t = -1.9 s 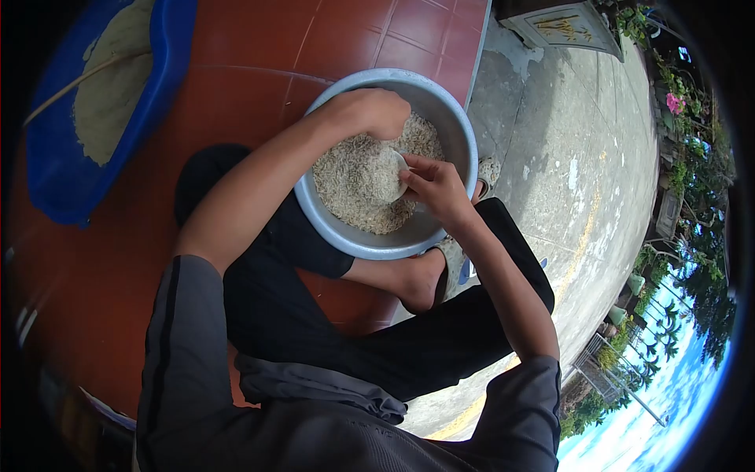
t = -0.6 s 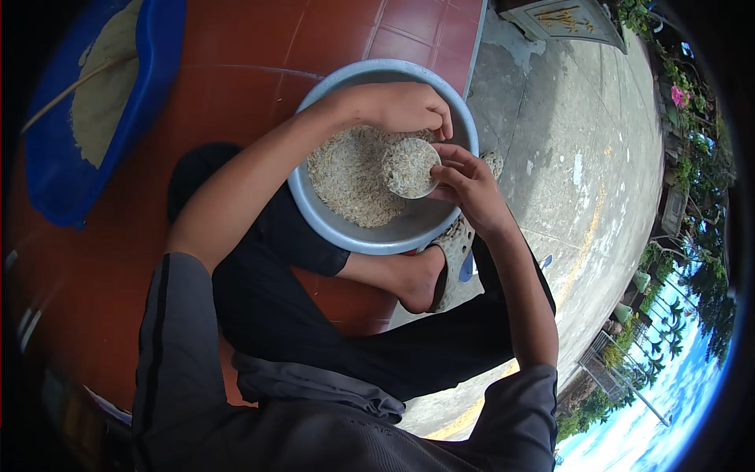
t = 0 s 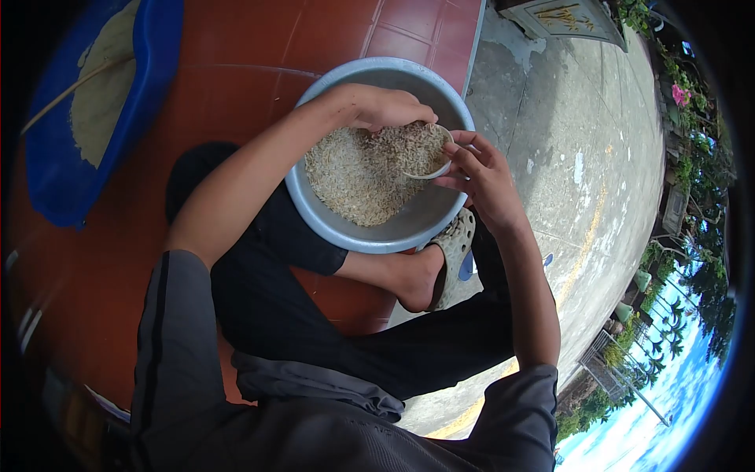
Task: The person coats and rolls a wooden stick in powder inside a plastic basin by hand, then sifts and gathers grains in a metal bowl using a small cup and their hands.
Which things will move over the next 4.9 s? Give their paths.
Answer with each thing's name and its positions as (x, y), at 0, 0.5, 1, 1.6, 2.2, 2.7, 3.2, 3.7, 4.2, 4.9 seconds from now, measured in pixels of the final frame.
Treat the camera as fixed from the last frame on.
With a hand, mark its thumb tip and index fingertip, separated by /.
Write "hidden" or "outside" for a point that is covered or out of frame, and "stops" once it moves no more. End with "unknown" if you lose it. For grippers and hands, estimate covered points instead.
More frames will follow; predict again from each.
small white cup: (426, 151) (437, 154) (435, 156) (417, 179) (401, 184) (381, 194) (398, 183) (420, 155) (425, 144) (441, 152)
left hand: (441, 120)/(421, 134) (430, 124)/(413, 133) (433, 123)/(423, 142) (424, 111)/(412, 128) (427, 113)/(415, 131) (426, 114)/(414, 126) (426, 116)/(411, 127) (420, 120)/(404, 135) (423, 129)/(412, 144) (425, 121)/(413, 144)
right hand: (448, 146)/(442, 139) (433, 148)/(454, 134) (438, 151)/(456, 134) (416, 197)/(417, 165) (395, 191)/(405, 172) (399, 187)/(399, 172) (421, 167)/(415, 154) (439, 147)/(446, 136) (420, 141)/(452, 130) (432, 150)/(459, 135)

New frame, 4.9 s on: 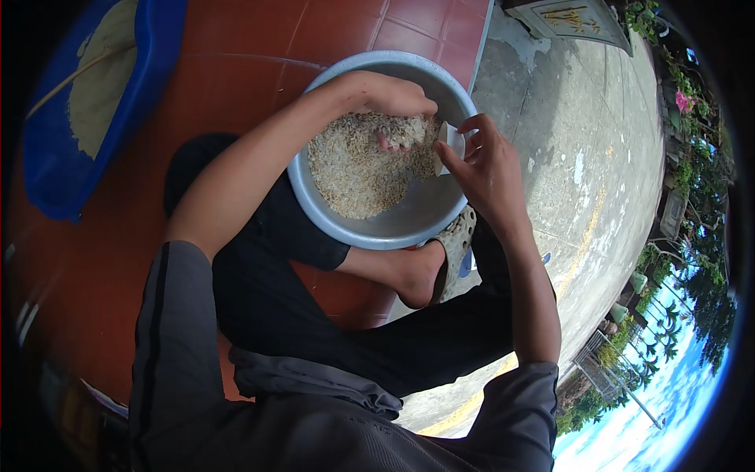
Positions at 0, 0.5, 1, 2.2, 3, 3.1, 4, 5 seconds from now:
small white cup: (448, 149) (408, 155) (389, 161) (361, 167) (378, 168) (381, 167) (396, 153) (399, 146)
left hand: (432, 117)/(419, 140) (426, 98)/(402, 117) (420, 102)/(390, 116) (417, 106)/(395, 119) (416, 104)/(396, 115) (417, 102)/(398, 115) (423, 104)/(408, 112) (445, 104)/(443, 119)
right hand: (440, 147)/(466, 133) (407, 160)/(424, 156) (390, 169)/(406, 169) (370, 174)/(377, 158) (400, 169)/(400, 155) (402, 170)/(404, 156) (419, 162)/(423, 151) (415, 155)/(426, 146)

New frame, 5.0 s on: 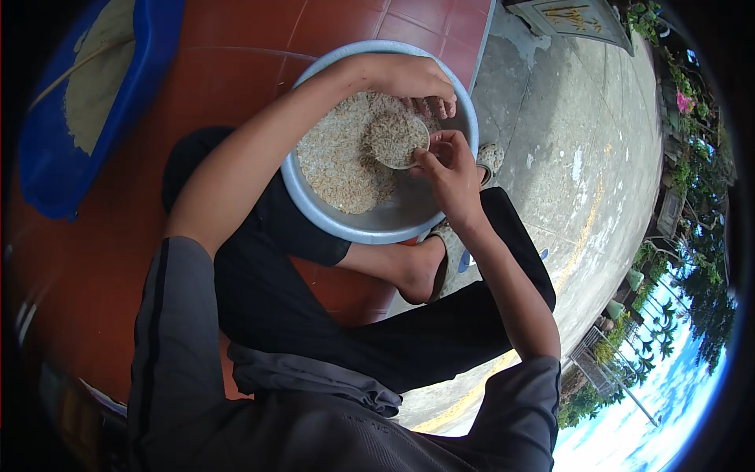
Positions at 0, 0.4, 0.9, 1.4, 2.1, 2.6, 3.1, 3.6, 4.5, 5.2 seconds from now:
small white cup: (401, 140) (404, 135) (405, 121) (404, 117) (371, 111) (357, 134) (359, 143) (356, 145) (350, 142) (389, 131)
right hand: (417, 150)/(429, 140) (416, 144)/(431, 134) (407, 155)/(418, 134) (412, 143)/(416, 119) (378, 131)/(392, 112) (361, 152)/(371, 130) (364, 153)/(368, 140) (365, 147)/(365, 136) (374, 148)/(370, 128) (416, 133)/(408, 117)

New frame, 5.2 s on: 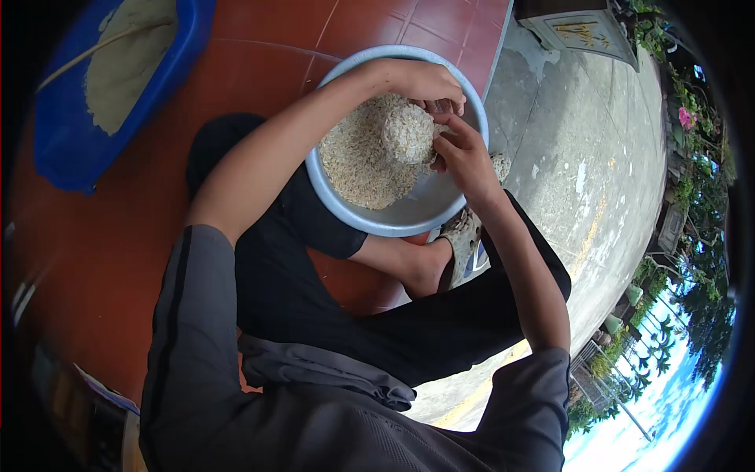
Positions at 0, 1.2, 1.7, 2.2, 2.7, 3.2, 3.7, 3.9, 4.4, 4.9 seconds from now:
small white cup: (408, 133) (396, 138) (410, 154) (401, 126) (410, 136) (402, 130) (407, 137) (406, 137) (400, 129) (396, 128)
left hand: (461, 99)/(457, 113) (380, 127)/(400, 119) (388, 173)/(414, 124) (379, 110)/(401, 108) (385, 112)/(412, 110) (372, 106)/(396, 106) (389, 113)/(408, 106) (389, 113)/(409, 105) (376, 107)/(396, 110) (380, 109)/(397, 106)
right hand: (433, 137)/(426, 122) (440, 143)/(430, 116) (457, 156)/(441, 122) (437, 189)/(413, 133) (410, 200)/(381, 155) (415, 193)/(399, 139) (435, 176)/(438, 114) (438, 161)/(447, 109) (422, 190)/(393, 141) (437, 178)/(428, 118)

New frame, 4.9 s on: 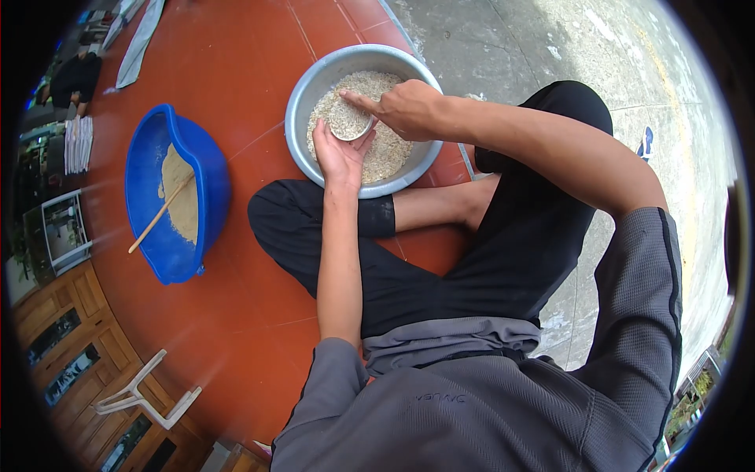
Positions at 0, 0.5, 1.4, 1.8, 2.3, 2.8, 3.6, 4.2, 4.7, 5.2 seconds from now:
small white cup: (349, 117) (357, 115) (359, 118) (356, 118) (356, 118) (357, 114) (362, 129) (357, 134) (340, 141) (331, 143)
left hand: (318, 118)/(341, 104) (317, 117)/(345, 110) (324, 115)/(352, 102) (326, 118)/(344, 102) (327, 119)/(347, 101) (325, 112)/(347, 94) (330, 109)/(324, 92) (319, 110)/(326, 97) (317, 117)/(340, 94) (317, 118)/(338, 90)
right hand: (397, 120)/(344, 95) (393, 140)/(342, 132) (398, 114)/(357, 79) (387, 113)/(346, 83) (385, 122)/(339, 89) (375, 135)/(339, 91) (381, 141)/(345, 106) (376, 147)/(330, 110) (362, 152)/(321, 118) (355, 157)/(314, 131)

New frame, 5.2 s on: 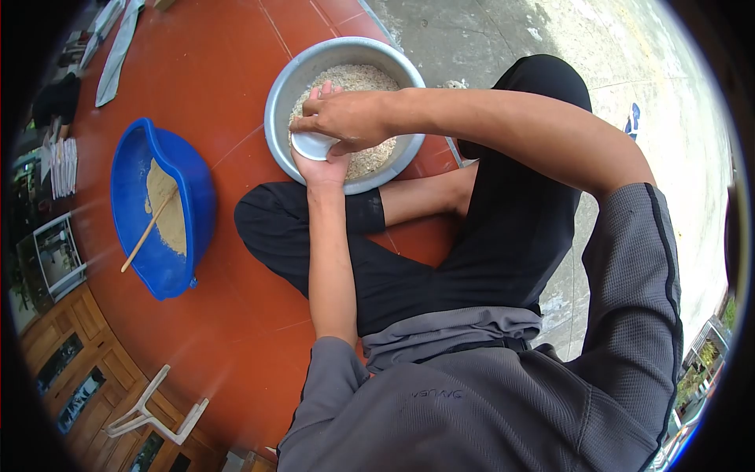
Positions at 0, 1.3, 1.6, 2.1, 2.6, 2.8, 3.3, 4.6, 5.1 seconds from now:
small white cup: (313, 140) (303, 98) (315, 88) (341, 95) (345, 117) (343, 119) (339, 109) (364, 121) (364, 129)
left hand: (297, 116)/(316, 86) (288, 118)/(302, 97) (282, 114)/(300, 90) (289, 116)/(294, 99) (304, 116)/(303, 103) (302, 125)/(302, 111) (295, 118)/(291, 99) (339, 118)/(327, 107) (379, 139)/(348, 108)
right hand: (339, 153)/(294, 130) (286, 112)/(298, 77) (306, 103)/(317, 67) (338, 107)/(343, 81) (324, 119)/(350, 105) (319, 110)/(352, 117) (312, 99)/(343, 103) (339, 111)/(372, 117) (355, 117)/(373, 122)

